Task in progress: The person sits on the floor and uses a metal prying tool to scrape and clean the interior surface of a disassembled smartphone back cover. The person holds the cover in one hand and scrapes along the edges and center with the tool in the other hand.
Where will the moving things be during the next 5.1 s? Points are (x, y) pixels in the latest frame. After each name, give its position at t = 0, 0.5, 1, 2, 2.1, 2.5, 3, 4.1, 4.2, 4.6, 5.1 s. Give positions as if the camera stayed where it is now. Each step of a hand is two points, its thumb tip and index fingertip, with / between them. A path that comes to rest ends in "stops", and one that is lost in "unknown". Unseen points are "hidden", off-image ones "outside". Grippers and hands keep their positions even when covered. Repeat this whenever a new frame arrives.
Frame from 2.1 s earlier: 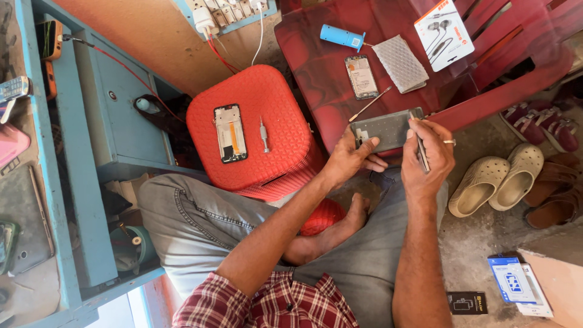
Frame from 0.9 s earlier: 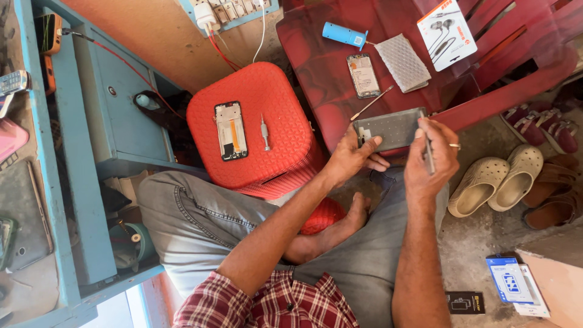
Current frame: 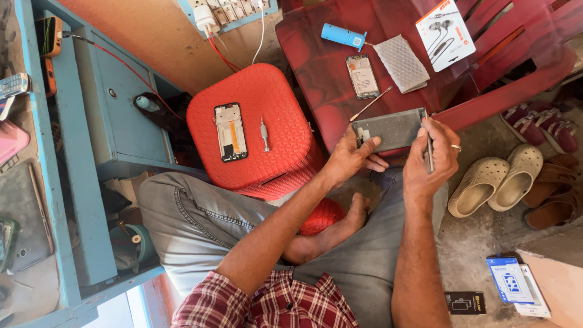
dark grey phone back cover: (390, 130) (388, 131) (380, 146) (384, 153) stops
metal prying tool: (428, 144) (426, 146) (425, 149) (421, 150) (419, 151) (414, 160) (409, 158) stops
left hand: (376, 138)/(370, 129) (376, 138)/(370, 128) (375, 164)/(371, 155) (382, 154)/(381, 126) (384, 152)/(383, 124) stops
right hand: (423, 130)/(425, 120) (422, 131)/(424, 120) (420, 135)/(424, 125) (414, 138)/(422, 126) (412, 140)/(420, 128) (406, 146)/(412, 133) (401, 144)/(408, 132) (400, 140)/(404, 129) stops

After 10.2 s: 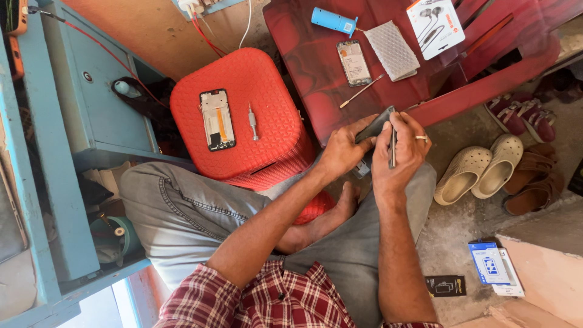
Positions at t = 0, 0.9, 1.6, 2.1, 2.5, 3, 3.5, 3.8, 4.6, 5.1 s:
metal prying tool: (393, 140) (403, 149) (398, 142) (413, 156) (399, 142) (408, 145) (405, 148) (403, 149) (413, 143) (403, 151)
right hand: (387, 124)/(393, 115) (397, 134)/(403, 124) (391, 127)/(395, 117) (406, 140)/(413, 131) (389, 125)/(393, 115) (396, 129)/(398, 117) (392, 132)/(395, 120) (391, 134)/(393, 123) (395, 132)/(397, 119) (386, 138)/(388, 125)

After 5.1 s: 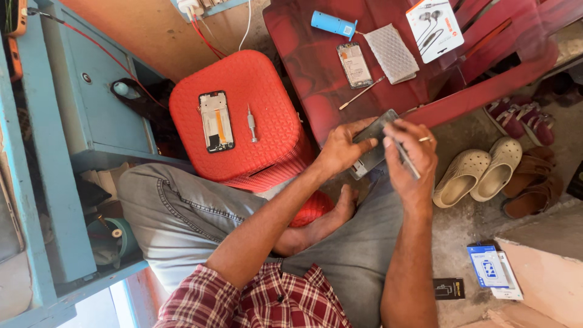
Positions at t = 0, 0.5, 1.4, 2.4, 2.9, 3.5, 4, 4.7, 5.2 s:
metal prying tool: (403, 153) (409, 150) (411, 148) (409, 148) (415, 146) (413, 146) (412, 148) (405, 136) (399, 136)
right hand: (386, 139)/(388, 127) (393, 136)/(395, 124) (396, 134)/(398, 121) (393, 134)/(395, 123) (399, 130)/(401, 120) (400, 130)/(402, 120) (399, 132)/(402, 121) (396, 123)/(405, 110) (390, 125)/(399, 111)

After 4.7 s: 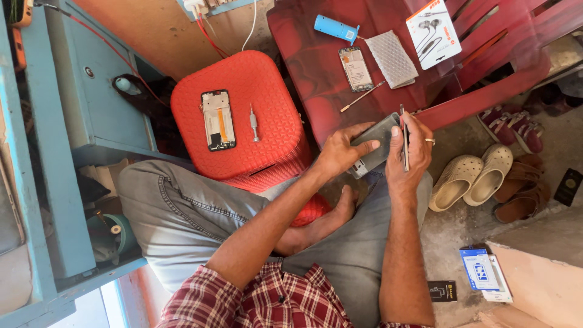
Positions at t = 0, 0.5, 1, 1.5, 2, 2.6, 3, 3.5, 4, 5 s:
dark grey phone back cover: (374, 145) (369, 146) (298, 171) (275, 164) (290, 158) stops
metal prying tool: (404, 140) (399, 140) (333, 167) (307, 167) (314, 168) (294, 178) (298, 175) (298, 175) (307, 170) (301, 173)
left hand: (378, 145)/(374, 124) (373, 145)/(373, 126) (291, 174)/(299, 154) (275, 172)/(279, 160) (280, 163)/(292, 158) (273, 162)/(285, 147) (272, 161)/(284, 148) (272, 161)/(286, 155) stops
right hand: (396, 127)/(406, 115) (391, 129)/(400, 116) (317, 158)/(318, 142) (295, 158)/(298, 141) (299, 157)/(299, 146) (282, 170)/(279, 158) (286, 166)/(283, 156) (289, 164)/(286, 154) (292, 162)/(291, 151) (290, 164)/(286, 154)

